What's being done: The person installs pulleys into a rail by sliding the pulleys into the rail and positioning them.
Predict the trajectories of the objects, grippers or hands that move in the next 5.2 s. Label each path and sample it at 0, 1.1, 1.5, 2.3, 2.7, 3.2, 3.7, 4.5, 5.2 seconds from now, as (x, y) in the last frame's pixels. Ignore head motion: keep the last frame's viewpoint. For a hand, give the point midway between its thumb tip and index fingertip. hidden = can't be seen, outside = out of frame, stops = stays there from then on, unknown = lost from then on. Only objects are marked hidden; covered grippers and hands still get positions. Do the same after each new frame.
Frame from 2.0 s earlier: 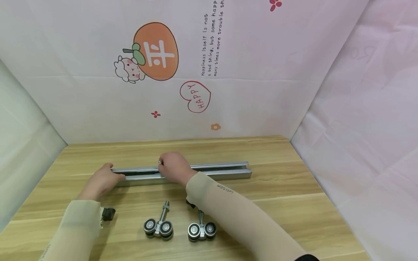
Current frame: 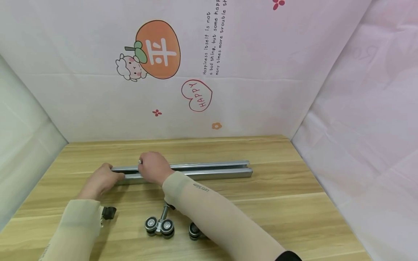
metal four-wheel pulley with bolt: (140, 166) (122, 167) (118, 167) stops
right hand: (144, 165) (129, 170) (126, 172) (135, 171) (163, 171) (198, 178) (205, 185) (210, 196) (206, 205)

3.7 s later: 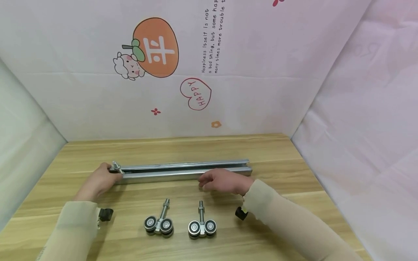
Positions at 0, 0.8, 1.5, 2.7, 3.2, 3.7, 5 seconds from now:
metal four-wheel pulley with bolt: (202, 225) (202, 225) (202, 225) (202, 226) (200, 225) (202, 227) (206, 218)
right hand: (204, 185) (209, 195) (205, 204) (202, 209) (201, 210) (201, 207) (206, 196)

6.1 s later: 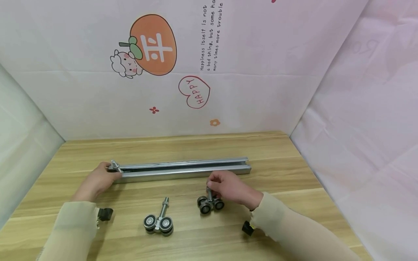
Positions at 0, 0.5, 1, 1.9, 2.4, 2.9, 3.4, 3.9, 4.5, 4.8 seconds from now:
metal four-wheel pulley with bolt: (210, 202) (210, 204) (211, 204) (226, 198) (230, 197) (237, 195) (245, 189) (254, 182) (261, 177) (264, 175)
right hand: (212, 185) (215, 196) (216, 197) (233, 190) (238, 188) (245, 187) (252, 180) (261, 173) (270, 167) (273, 166)

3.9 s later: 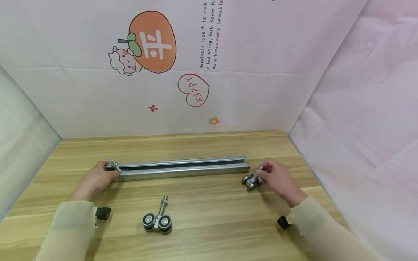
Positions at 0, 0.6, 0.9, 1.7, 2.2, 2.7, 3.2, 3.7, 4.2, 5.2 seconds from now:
metal four-wheel pulley with bolt: (253, 181) (260, 175) (263, 174) (264, 165) (262, 163) (257, 163) (254, 163) (252, 163) (251, 162) (246, 161)
right hand: (260, 171) (269, 166) (271, 165) (274, 156) (270, 154) (264, 154) (261, 155) (258, 155) (257, 154) (251, 154)

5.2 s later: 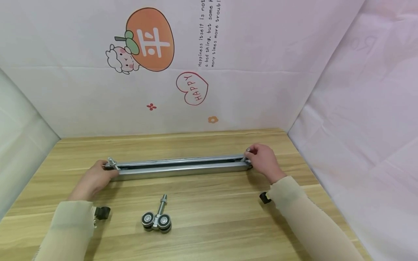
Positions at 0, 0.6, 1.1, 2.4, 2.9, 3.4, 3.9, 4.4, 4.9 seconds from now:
metal four-wheel pulley with bolt: (245, 159) (239, 159) (232, 159) (218, 159) (211, 159) (206, 159) (196, 160) (191, 159) (188, 160)
right hand: (250, 153) (245, 154) (237, 155) (222, 155) (215, 156) (210, 156) (199, 157) (194, 157) (191, 158)

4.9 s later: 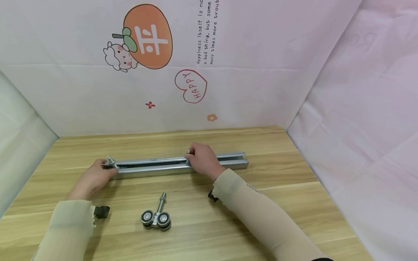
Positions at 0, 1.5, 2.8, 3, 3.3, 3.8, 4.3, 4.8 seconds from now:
right hand: (191, 156) (187, 157) (174, 172) (175, 178) (176, 183) (172, 189) (169, 196) (167, 198)

